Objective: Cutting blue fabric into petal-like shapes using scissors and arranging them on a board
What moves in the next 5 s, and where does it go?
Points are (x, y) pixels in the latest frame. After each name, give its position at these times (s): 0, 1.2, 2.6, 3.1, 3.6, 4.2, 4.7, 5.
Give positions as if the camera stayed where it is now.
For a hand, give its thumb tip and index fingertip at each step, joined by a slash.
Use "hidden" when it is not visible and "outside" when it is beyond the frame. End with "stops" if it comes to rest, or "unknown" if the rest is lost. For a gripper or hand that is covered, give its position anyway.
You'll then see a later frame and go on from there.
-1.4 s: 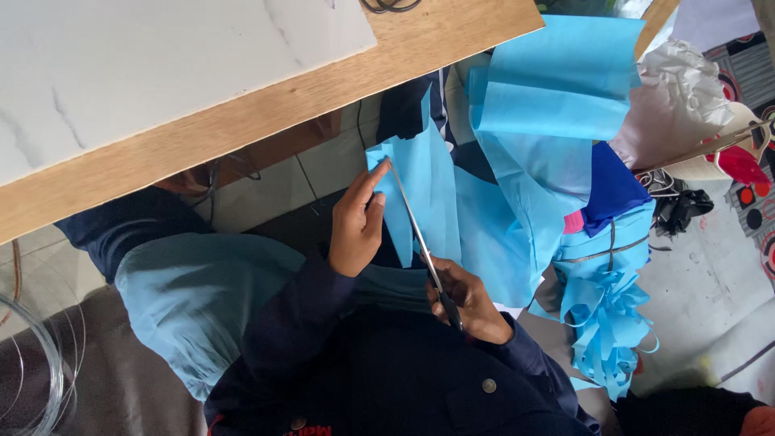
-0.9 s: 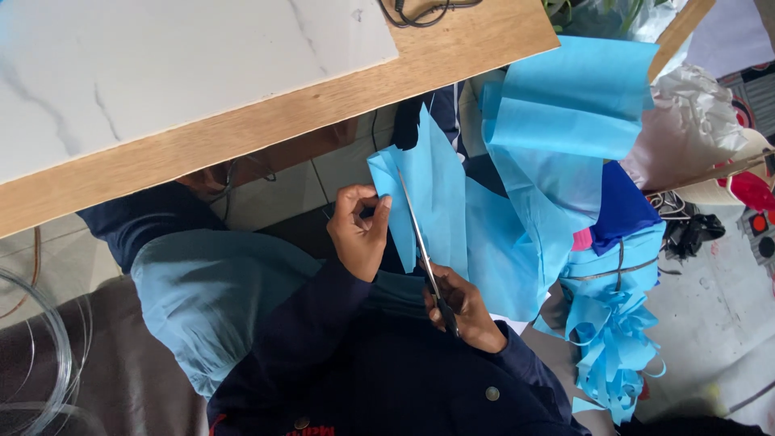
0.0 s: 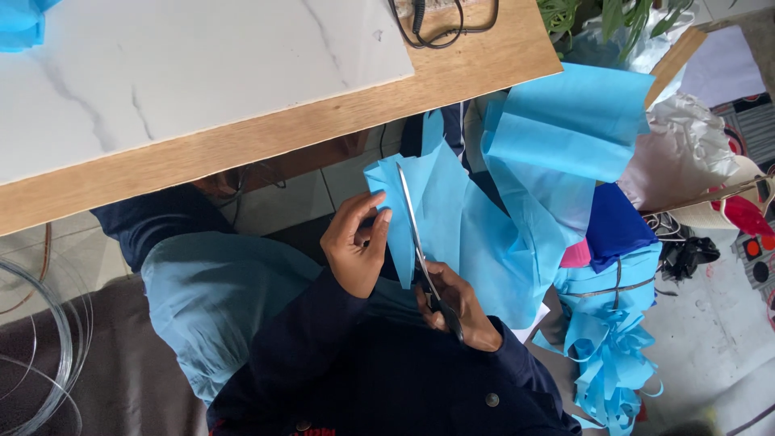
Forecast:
large blue fabric sheet: (463, 230) (435, 246) (436, 253) (436, 258) (434, 254) (439, 261) stops
blue fabric petal: (395, 224) (382, 230) (384, 247) (382, 251) (389, 268) (383, 278) (387, 282) (382, 285)
left hand: (382, 208)/(380, 191) (377, 217)/(370, 196) (380, 230)/(380, 209) (379, 233)/(375, 203) (390, 244)/(393, 214) (387, 253)/(390, 218) (394, 258)/(399, 223) (392, 259)/(399, 225)
right hand: (430, 316)/(413, 262) (421, 324)/(410, 264) (424, 326)/(415, 262) (427, 326)/(416, 265) (431, 327)/(415, 255) (446, 336)/(418, 263) (439, 331)/(421, 258) (436, 331)/(420, 259)

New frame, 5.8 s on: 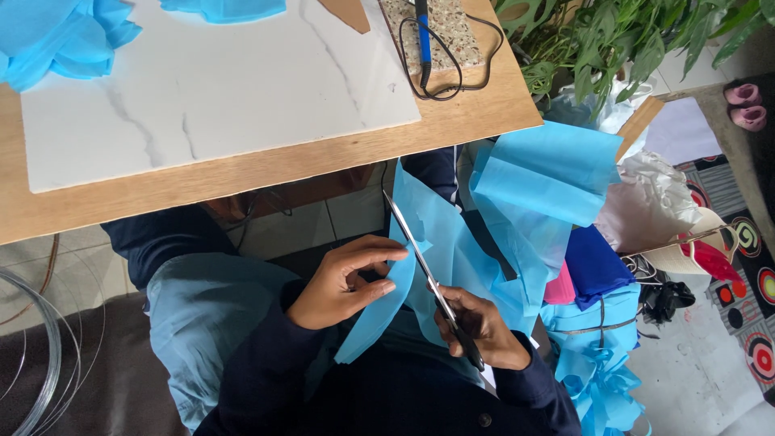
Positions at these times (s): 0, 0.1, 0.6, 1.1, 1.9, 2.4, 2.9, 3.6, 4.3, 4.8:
black-handled scissors: (432, 283) (434, 286) (437, 288) (473, 260) (486, 62) (483, 56) (490, 68) stops
large blue fabric sheet: (454, 254) (454, 254) (449, 255) (411, 266) stops
blue fabric petal: (380, 309) (375, 312) (370, 314) (367, 299) (375, 228) (370, 217) (356, 214) (399, 185) (437, 190) (438, 198)
blue fabric petal: hidden hidden hidden hidden hidden hidden hidden (310, 202) (284, 101) (293, 98)
left hand: (393, 285)/(407, 256) (391, 288)/(404, 259) (387, 290)/(403, 263) (371, 274)/(385, 251) (362, 231)/(357, 200) (364, 224)/(352, 194) (351, 227)/(319, 202) (313, 208)/(266, 188) (250, 97)/(244, 55) (280, 109)/(287, 86)
right hand: (449, 350)/(430, 288) (455, 353)/(431, 292) (463, 353)/(435, 293) (485, 330)/(467, 269) (493, 102)/(500, 71) (491, 93)/(498, 89) (394, 225)/(404, 196) (417, 223)/(437, 225) (452, 222)/(470, 238) (451, 230)/(466, 245)

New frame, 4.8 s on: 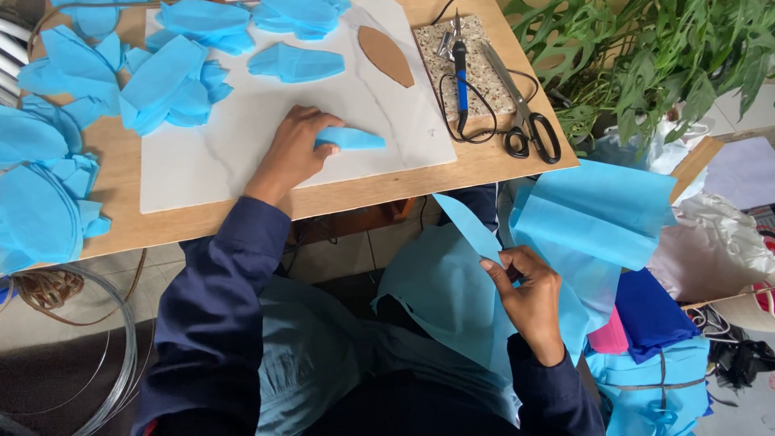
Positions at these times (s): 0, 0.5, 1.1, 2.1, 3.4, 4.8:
large blue fabric sheet: (446, 291) (446, 291) (446, 291) (446, 291) (450, 289) (486, 285)
blue fabric petal: (471, 228) (470, 232) (467, 234) (425, 252) hidden hidden
blue fabric petal: (345, 138) (347, 135) (327, 130) (315, 139) stops
left hand: (334, 147)/(341, 128) (330, 141)/(332, 153) (380, 164)/(369, 134) (415, 242)/(424, 252) (381, 306)/(363, 295) (444, 240)/(437, 229)
right hand: (483, 258)/(498, 273) (484, 262)/(495, 273) (482, 265)/(494, 276) (442, 281)/(436, 266) (456, 353)/(453, 358) (515, 377)/(506, 381)

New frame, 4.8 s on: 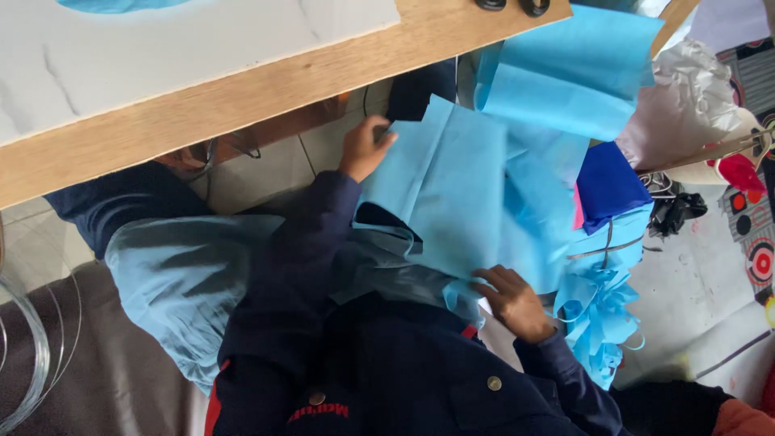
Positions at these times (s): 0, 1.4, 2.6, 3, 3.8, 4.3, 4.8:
large blue fabric sheet: (448, 188) (399, 210) (429, 203) (424, 197) (421, 193) (422, 193) (448, 190)
left hand: (395, 134)/(386, 121) (350, 209)/(353, 195) (353, 217)/(360, 216) (357, 210)/(349, 220) (357, 215)/(355, 219) (353, 213)/(354, 219) (383, 215)/(377, 217)
right hand: (481, 284)/(472, 287) (372, 201)/(375, 153) (497, 253)/(479, 250) (478, 208)/(486, 217) (461, 211)/(484, 219) (464, 206)/(486, 213) (495, 207)/(508, 210)

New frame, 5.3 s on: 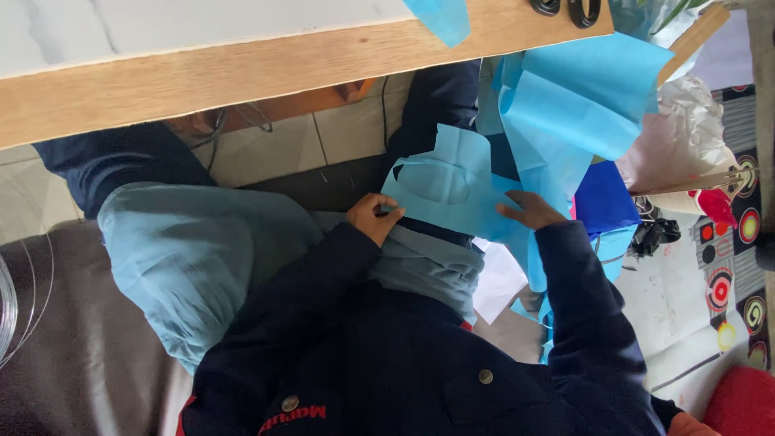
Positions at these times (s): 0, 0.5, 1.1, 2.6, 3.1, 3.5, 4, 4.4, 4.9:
large blue fabric sheet: (454, 188) (458, 196) (446, 191) (450, 187) (443, 186) (453, 181) (439, 165) (448, 183) (445, 182)
left hand: (400, 208)/(393, 206) (395, 200)/(385, 196) (383, 200)/(381, 194) (380, 203)/(376, 192) (400, 197)/(393, 195) (391, 171)/(384, 192) (383, 165)/(385, 175) (386, 155)/(383, 158) (419, 183)/(406, 180)
right hand: (493, 209)/(504, 195) (379, 263)/(389, 206) (431, 274)/(431, 229) (431, 269)/(434, 228) (428, 267)/(432, 228) (444, 252)/(448, 216) (449, 205)/(440, 186) (477, 242)/(468, 230) (469, 244)/(463, 234)

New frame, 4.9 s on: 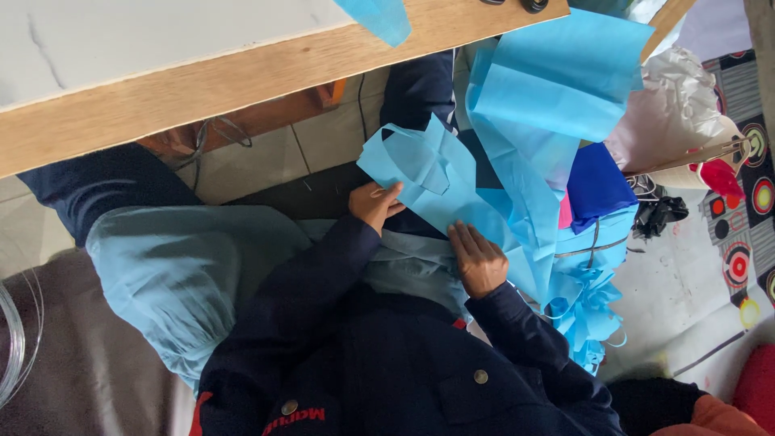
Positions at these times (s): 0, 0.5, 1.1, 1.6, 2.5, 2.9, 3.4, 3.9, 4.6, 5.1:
large blue fabric sheet: (430, 179) (429, 178) (414, 181) (437, 168) (438, 165) stops
blue fabric petal: (377, 17) (377, 17) outside (410, 170) stops
left hand: (405, 182)/(393, 181) (394, 187)/(393, 185) (390, 184)/(391, 197) (392, 178)/(392, 176) (392, 177)/(383, 173) (390, 172)/(387, 176) (378, 167)/(366, 172) (387, 167)/(381, 164) (398, 186)/(377, 163) (398, 185)/(387, 174)
right hand: (458, 238)/(451, 229) (460, 205)/(461, 199) (376, 25)/(382, 18) (412, 203)/(413, 189) (420, 200)/(424, 201) (415, 202)/(423, 197) (414, 198)/(423, 194) (416, 197)/(425, 195) (422, 206)/(433, 202) (421, 206)/(433, 203)

